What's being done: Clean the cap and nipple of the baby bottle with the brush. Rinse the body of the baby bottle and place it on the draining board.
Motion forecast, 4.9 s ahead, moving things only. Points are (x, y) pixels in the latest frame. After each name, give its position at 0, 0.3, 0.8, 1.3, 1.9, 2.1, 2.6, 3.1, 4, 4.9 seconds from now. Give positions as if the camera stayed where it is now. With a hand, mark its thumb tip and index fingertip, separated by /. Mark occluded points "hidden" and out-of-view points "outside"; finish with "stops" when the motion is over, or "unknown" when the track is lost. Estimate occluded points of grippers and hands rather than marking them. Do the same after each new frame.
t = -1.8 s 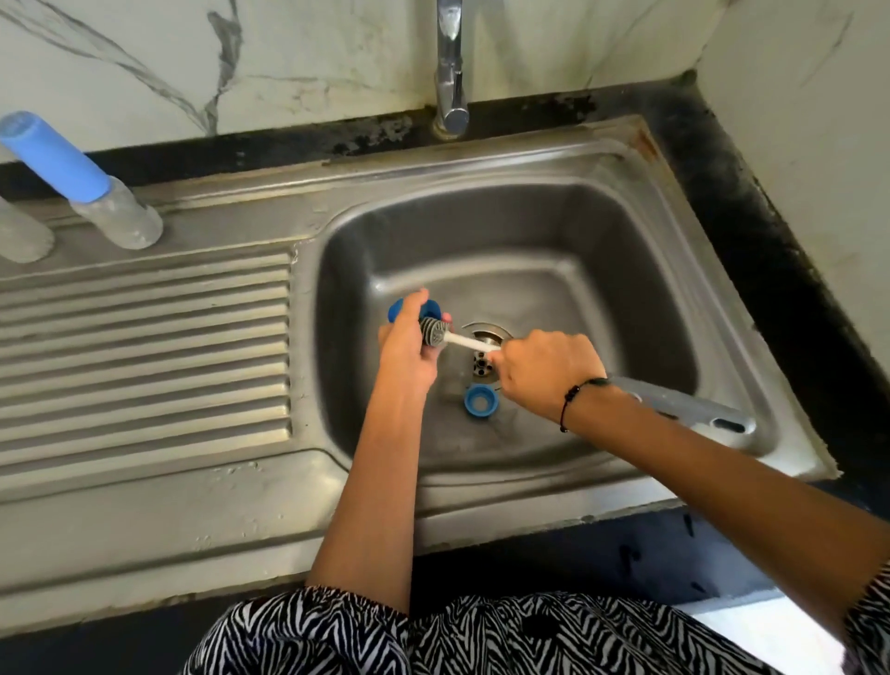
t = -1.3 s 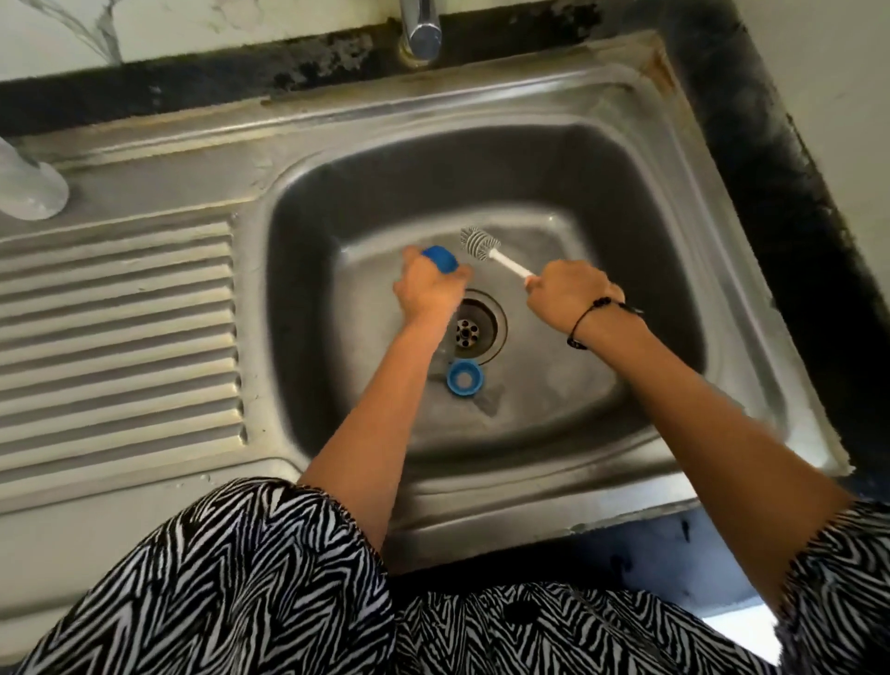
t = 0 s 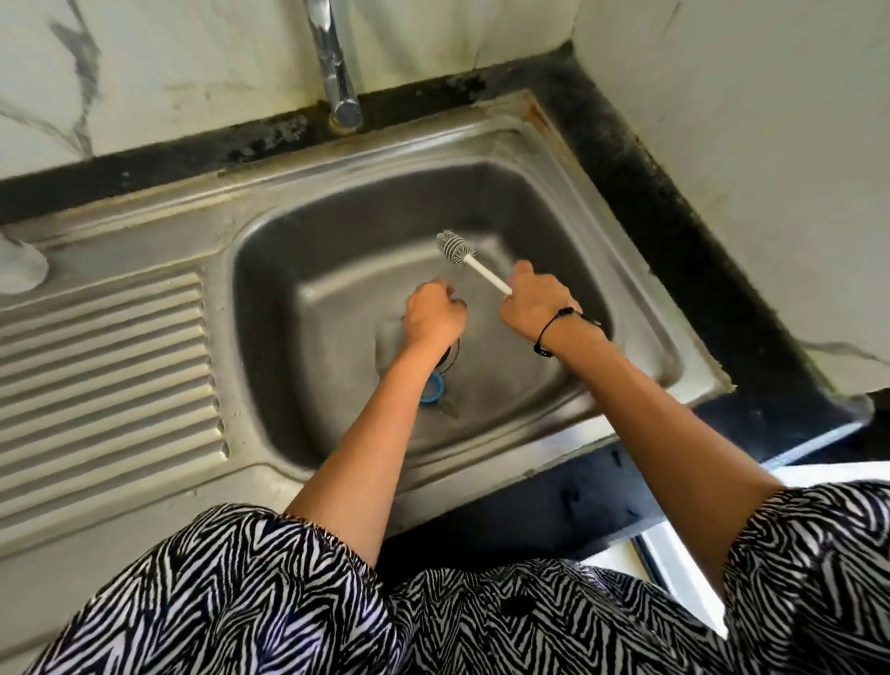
white and grey bottle brush: (549, 317) (576, 305) (705, 216) (698, 216) (687, 204) stops
clear baby bottle body: (392, 347) (392, 347) (392, 347) (392, 347) (392, 347) (392, 347) (392, 347) (392, 347) (390, 340) (388, 260)
left hand: (452, 302)/(454, 288) (504, 284)/(508, 270) (606, 204)/(613, 197) (631, 183)/(639, 180) (512, 199)/(521, 191) (408, 213)/(418, 205) (335, 187)/(352, 180) (341, 207)/(353, 196) (394, 351)/(366, 339) (402, 268)/(376, 244)
right hand: (515, 294)/(516, 281) (557, 299)/(554, 264) (697, 209)/(678, 195) (660, 261)/(667, 242) (549, 213)/(543, 195) (458, 215)/(448, 198) (370, 150)/(353, 72) (387, 176)/(311, 113) (414, 355)/(417, 352) (411, 272)/(393, 237)

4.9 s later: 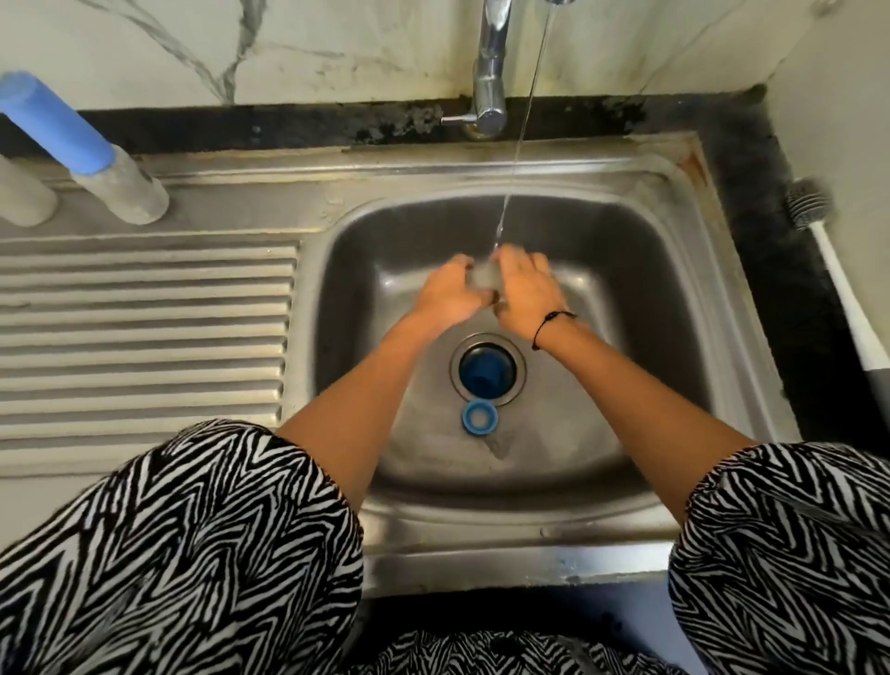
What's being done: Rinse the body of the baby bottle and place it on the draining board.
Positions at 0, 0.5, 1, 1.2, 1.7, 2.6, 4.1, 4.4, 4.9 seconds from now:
clear baby bottle body: (483, 281) (514, 204) (525, 159) (515, 189) (530, 160) (516, 161) (521, 147) (523, 151) (519, 138)
left hand: (495, 295)/(474, 260) (517, 150)/(524, 166) (536, 131)/(506, 134) (507, 96)/(534, 127) (514, 61)/(523, 85) (489, 63)/(526, 109) (518, 93)/(548, 125) (481, 72)/(523, 108) (525, 117)/(488, 82)
right hand: (502, 301)/(495, 259) (503, 188)/(523, 183) (527, 124)/(508, 145) (521, 146)/(509, 162) (540, 83)/(517, 111) (547, 104)/(536, 109) (566, 67)/(516, 93) (564, 102)/(537, 126) (554, 77)/(511, 132)

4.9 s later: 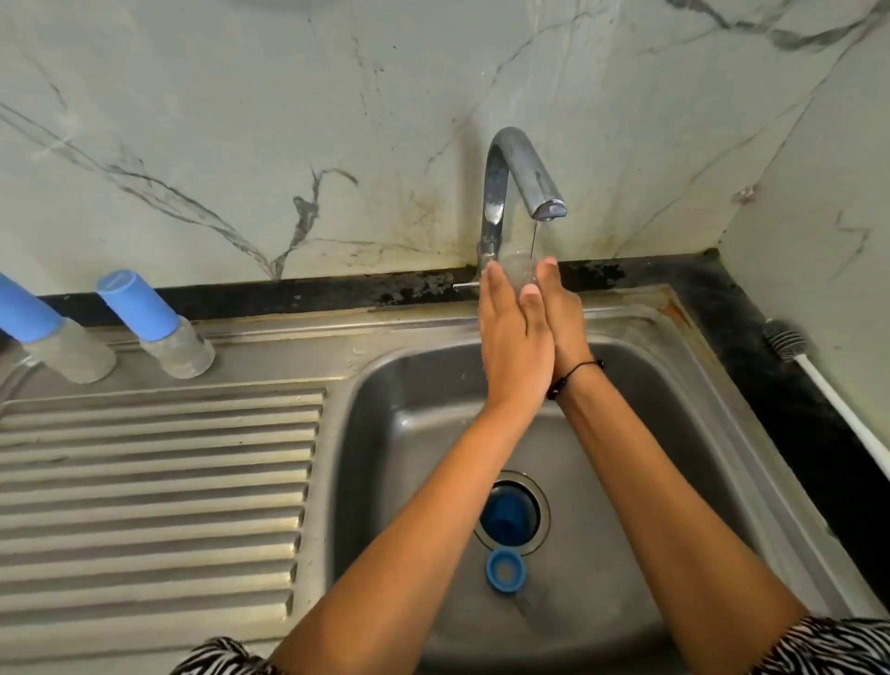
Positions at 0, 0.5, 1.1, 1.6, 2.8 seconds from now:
clear baby bottle body: (521, 299) (537, 314) (528, 312) (539, 307) (524, 294)
left hand: (525, 285)/(492, 260) (516, 241)/(551, 271) (505, 246)/(537, 275) (527, 247)/(536, 267) (488, 283)/(528, 299)
right hand: (545, 255)/(515, 296) (563, 268)/(529, 281) (562, 269)/(518, 286) (525, 263)/(512, 285) (551, 246)/(521, 273)

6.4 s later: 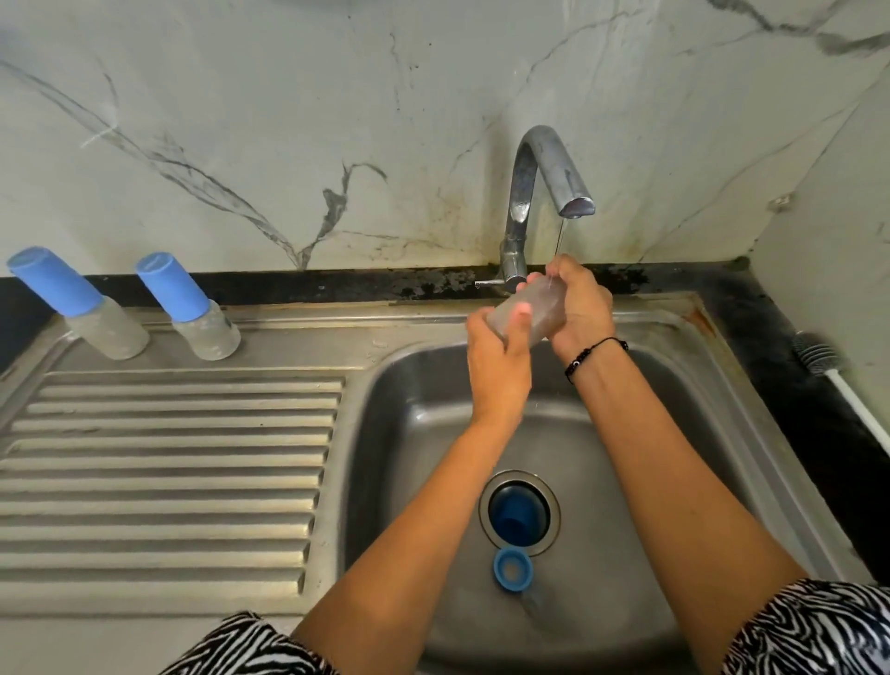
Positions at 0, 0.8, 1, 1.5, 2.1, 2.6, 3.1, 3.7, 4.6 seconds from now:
clear baby bottle body: (528, 310) (522, 321) (524, 325) (527, 318) (548, 324) (531, 348) (533, 362) (543, 322) (529, 335)
left hand: (521, 304)/(505, 314) (549, 338)/(499, 315) (481, 311)/(537, 339) (523, 344)/(521, 328) (502, 357)/(507, 328) (502, 350)/(507, 330) (502, 354)/(507, 335) (509, 344)/(515, 329) (500, 353)/(507, 341)
right hand: (540, 273)/(543, 278) (534, 267)/(535, 276) (514, 278)/(520, 277) (506, 293)/(538, 276) (528, 313)/(536, 288) (516, 318)/(539, 301) (514, 335)/(533, 320) (526, 308)/(545, 289) (519, 320)/(533, 298)

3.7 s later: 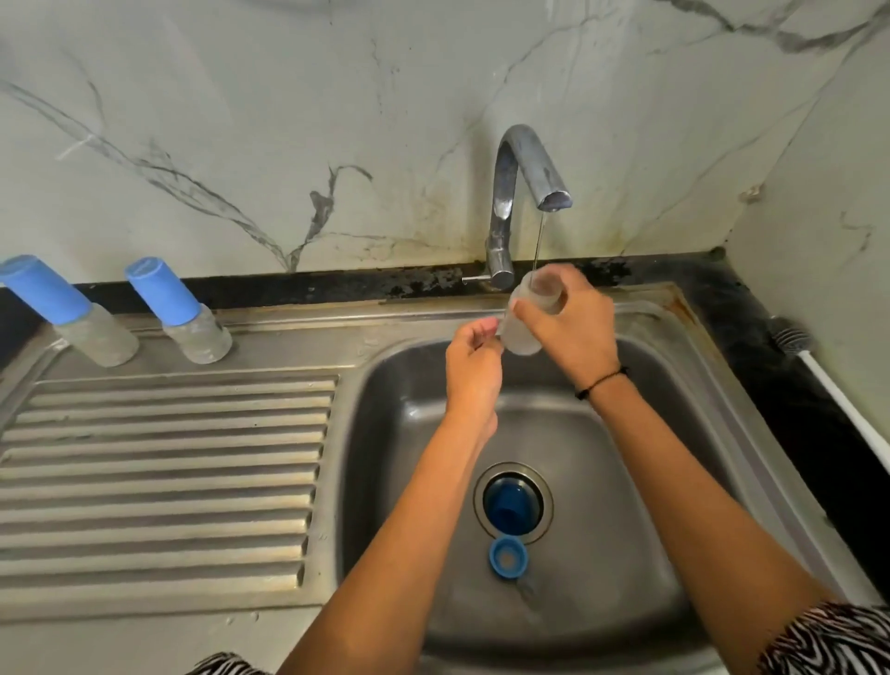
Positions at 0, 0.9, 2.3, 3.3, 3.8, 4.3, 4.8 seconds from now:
clear baby bottle body: (528, 313) (516, 326) (529, 345) (516, 318) (523, 327) (521, 340) (521, 339)
left hand: (496, 335)/(502, 321) (488, 345)/(494, 333) (478, 362)/(487, 350) (476, 373)/(486, 359) (469, 366)/(477, 354) (470, 356)/(479, 348) (471, 349)/(478, 345)
right hand: (512, 300)/(529, 281) (505, 312)/(518, 290) (500, 309)/(520, 290) (508, 287)/(530, 265) (510, 300)/(531, 276) (505, 316)/(524, 293) (509, 320)/(529, 292)

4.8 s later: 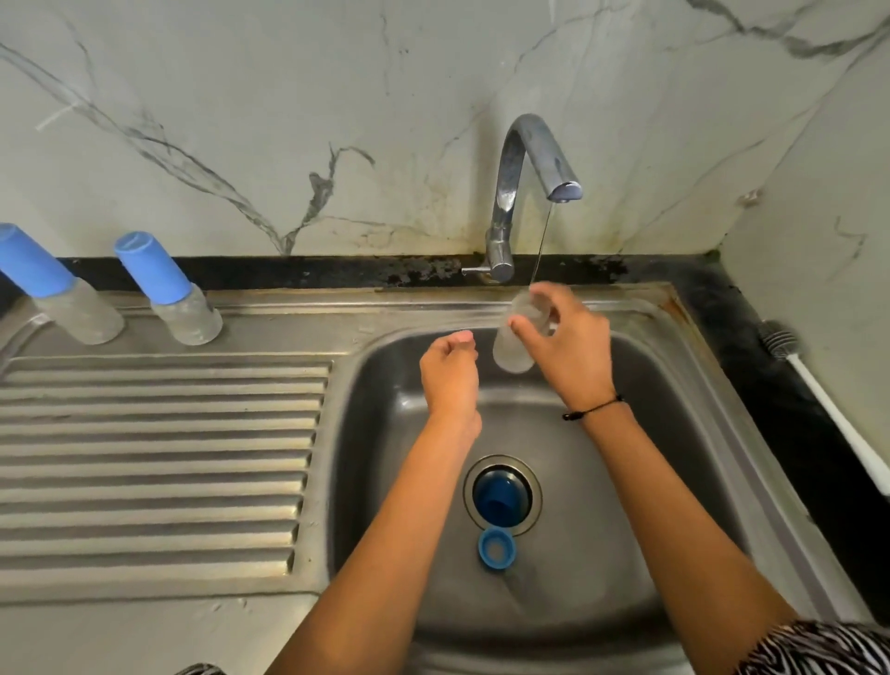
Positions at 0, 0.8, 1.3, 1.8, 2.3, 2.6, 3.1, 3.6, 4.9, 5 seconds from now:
clear baby bottle body: (520, 333) (496, 318) (514, 311) (518, 329) (511, 329) (520, 304) (517, 325) (509, 328) (499, 329) (500, 329)
left hand: (469, 341)/(477, 336) (457, 355)/(460, 343) (465, 341)/(473, 337) (463, 362)/(459, 349) (465, 362)/(465, 349) (465, 364)/(472, 351) (470, 358)/(474, 344) (467, 362)/(472, 350) (467, 352)/(477, 354) (466, 352)/(476, 354)
right hand: (509, 313)/(530, 285) (537, 300)/(533, 310) (535, 324)/(507, 344) (512, 312)/(515, 278) (511, 292)/(523, 274) (520, 271)/(540, 244) (517, 309)/(534, 280) (519, 315)/(534, 291) (523, 303)/(529, 280) (524, 307)/(529, 285)

